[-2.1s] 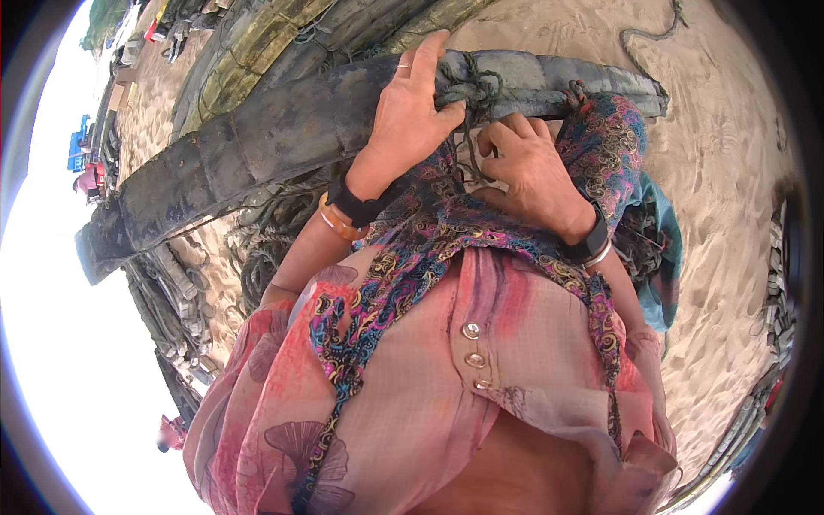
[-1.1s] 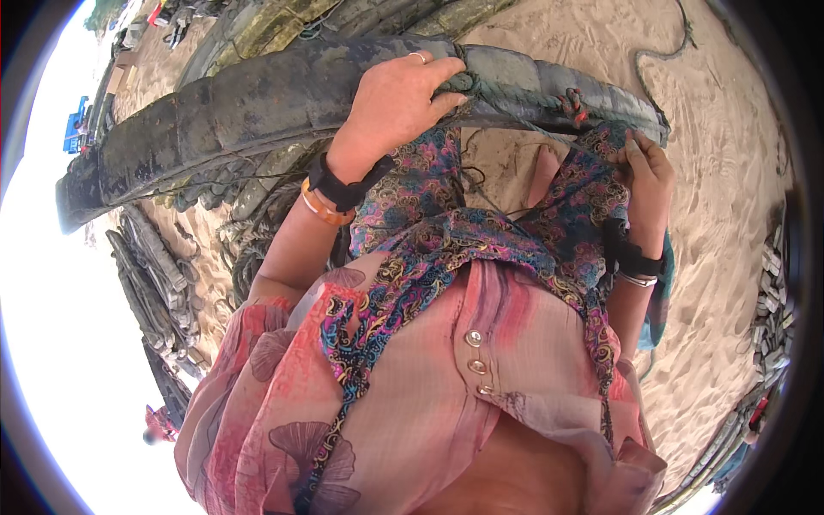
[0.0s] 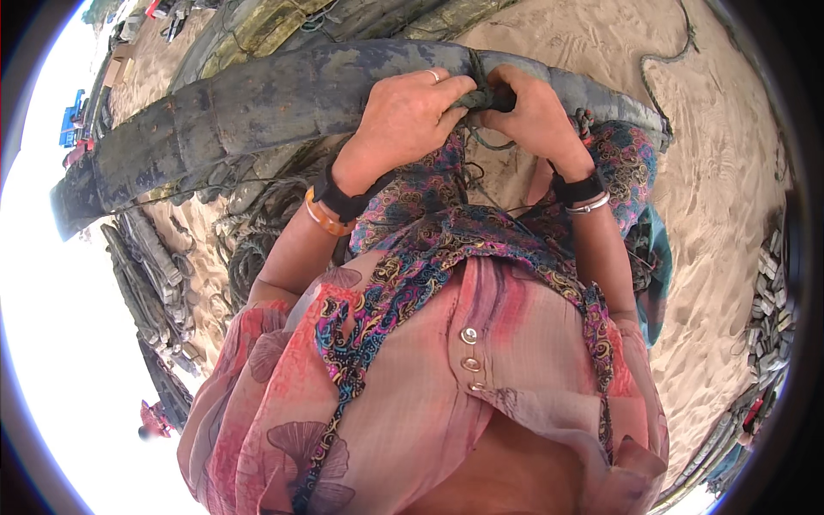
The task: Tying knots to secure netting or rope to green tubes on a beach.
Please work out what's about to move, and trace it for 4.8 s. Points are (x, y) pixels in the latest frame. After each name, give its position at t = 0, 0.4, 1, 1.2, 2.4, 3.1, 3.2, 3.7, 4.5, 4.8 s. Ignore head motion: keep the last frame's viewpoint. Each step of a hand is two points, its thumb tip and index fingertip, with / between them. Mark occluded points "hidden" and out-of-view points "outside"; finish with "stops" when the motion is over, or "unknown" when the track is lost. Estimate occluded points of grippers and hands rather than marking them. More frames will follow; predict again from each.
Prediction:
thin green rope: (482, 109) (486, 118) (495, 117) (495, 115) (540, 66) (471, 48) (479, 43) (477, 114) (508, 87) (484, 124)
twisted green netting with red-flecked knot: (492, 97) (499, 99) (493, 102) (491, 101) (524, 107) (524, 109) (519, 108) (521, 110) (523, 107) (529, 109)
left hand: (459, 110)/(468, 86) (459, 112)/(471, 87) (461, 111)/(474, 85) (459, 113)/(471, 87) (457, 117)/(476, 91) (454, 120)/(447, 102) stops
right hand: (477, 117)/(490, 86) (491, 112)/(491, 88) (495, 77)/(497, 74) (494, 72)/(496, 69) (585, 28)/(585, 21) (458, 19)/outside (502, 17)/outside (475, 143)/(465, 144) (535, 32)/(538, 16) (486, 146)/(475, 150)

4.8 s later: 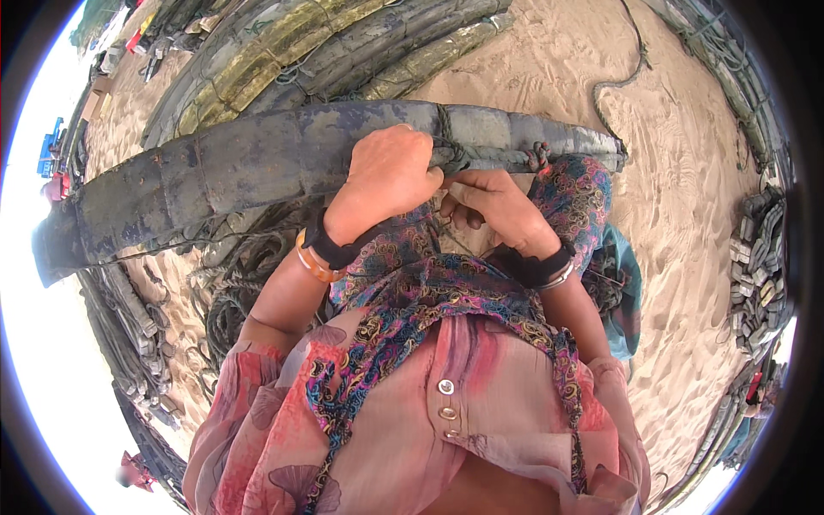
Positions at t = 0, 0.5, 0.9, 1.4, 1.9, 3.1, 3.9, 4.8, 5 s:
thin green rope: (448, 174) (472, 127) (474, 133) (471, 178) (488, 203) (449, 171) (452, 163) (444, 168) (440, 151)
twisted green netting with red-flecked knot: (489, 157) (462, 165) (482, 171) (478, 171) (491, 168) (447, 162) (447, 165) (479, 174) (486, 178)
left hand: (433, 172)/(414, 159) (434, 157)/(435, 128) (437, 162)/(435, 124) (429, 150)/(437, 110) (437, 158)/(449, 99) (437, 160)/(444, 115) (436, 160)/(441, 118) (437, 153)/(443, 133) (435, 157)/(421, 147)
right hand: (451, 195)/(441, 199) (488, 169)/(481, 137) (456, 171)/(447, 174) (535, 170)/(508, 150) (611, 213)/(566, 161) (452, 143)/(460, 142) (461, 146)/(468, 148) (444, 185)/(439, 181) (431, 204)/(430, 202)

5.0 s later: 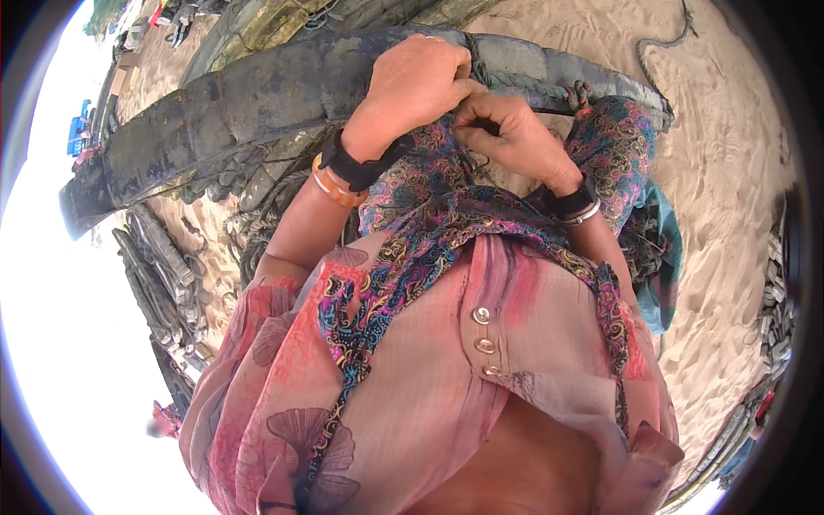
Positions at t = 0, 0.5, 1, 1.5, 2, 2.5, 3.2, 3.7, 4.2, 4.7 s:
long dark gray-green tube: (328, 79) (330, 78) (330, 78) (330, 78) (330, 78) (326, 81) (307, 89) (308, 81) (307, 78) (302, 55)
thin green rope: (472, 80) (490, 98) (490, 99) (506, 110) (565, 179) (513, 127) (482, 58) (495, 58) (505, 59) (526, 52)
twisted green netting with red-flecked knot: (515, 90) (504, 82) (504, 82) (504, 82) (504, 82) (506, 78) (485, 84) stops
left hand: (468, 87)/(454, 77) (475, 81)/(471, 69) (484, 74)/(471, 84) (477, 147)/(494, 134) (485, 161)/(498, 140) (450, 113)/(453, 73) (404, 134)/(431, 45) (385, 99)/(417, 34) (386, 88)/(435, 30) (385, 68)/(453, 19)
right hand: (465, 132)/(464, 130) (516, 82)/(505, 97) (492, 97)/(496, 102) (512, 72)/(502, 99) (653, 87)/(640, 85) (545, 142)/(553, 143) (475, 51)/(493, 63) (498, 49)/(504, 53) (510, 40)/(515, 48) (546, 43)/(533, 45)

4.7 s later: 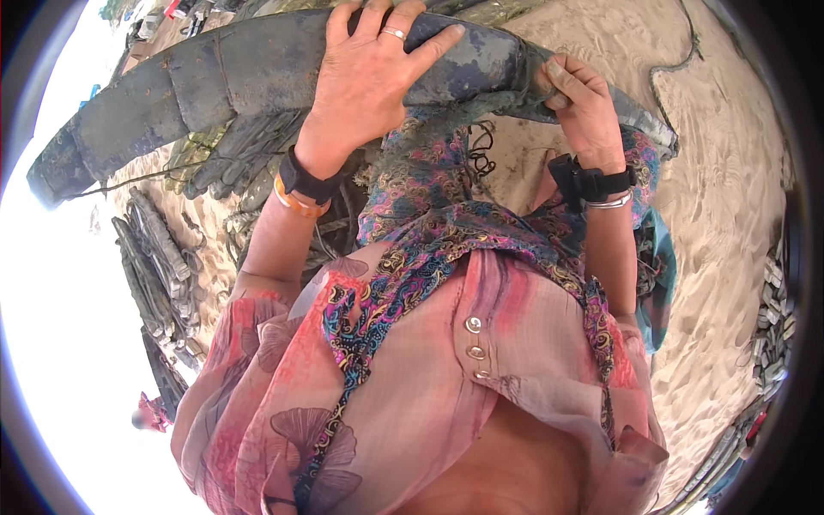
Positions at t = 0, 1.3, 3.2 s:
long dark gray-green tube: (315, 61) (313, 77) (336, 42)
thin green rope: (530, 71) (611, 135) (608, 180)
left hand: (394, 80)/(462, 36) (388, 94)/(422, 36) (363, 60)/(402, 5)
right hand: (551, 64)/(538, 65) (776, 174)/(770, 146) (782, 264)/(775, 254)

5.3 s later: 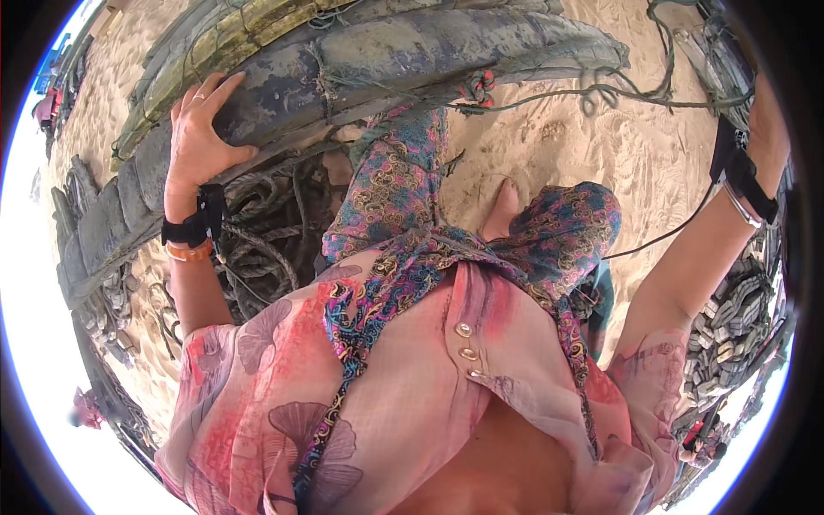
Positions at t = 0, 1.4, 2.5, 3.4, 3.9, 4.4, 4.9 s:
long dark gray-green tube: (264, 98) (319, 102) (354, 150) stops
thin green rope: (592, 93) (384, 149) stops
twisted green netting with red-flecked knot: (431, 95) (508, 170) (517, 181) (507, 174) (505, 168) (510, 175) (515, 182)
left hand: (239, 148)/(238, 73) (239, 132)/(298, 53) (490, 185)/(516, 165) (502, 172)/(499, 168) (495, 182)/(502, 159) (485, 179)/(520, 157) (486, 187)/(510, 165)

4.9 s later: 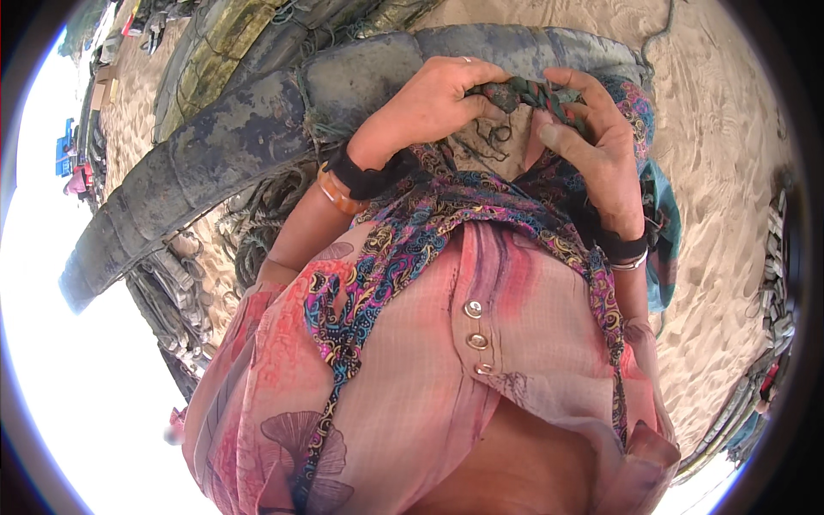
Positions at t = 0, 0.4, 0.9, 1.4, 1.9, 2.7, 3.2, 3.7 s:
twisted green netting with red-flecked knot: (518, 94) (509, 97) (510, 77) (516, 66) (519, 74) (522, 76) (515, 67) (516, 74)
left hand: (492, 109)/(510, 78) (505, 115)/(500, 109) (495, 78)/(497, 87) (487, 59)/(495, 62) (498, 69)/(511, 65) (506, 88)/(523, 61) (498, 83)/(509, 54) (503, 91)/(495, 73)
right hand: (548, 121)/(545, 89) (501, 73)/(509, 67) (535, 65)/(547, 71) (584, 40)/(589, 35) (518, 97)/(529, 92) (525, 97)/(532, 93) (533, 75)/(510, 98) (518, 99)/(521, 94)

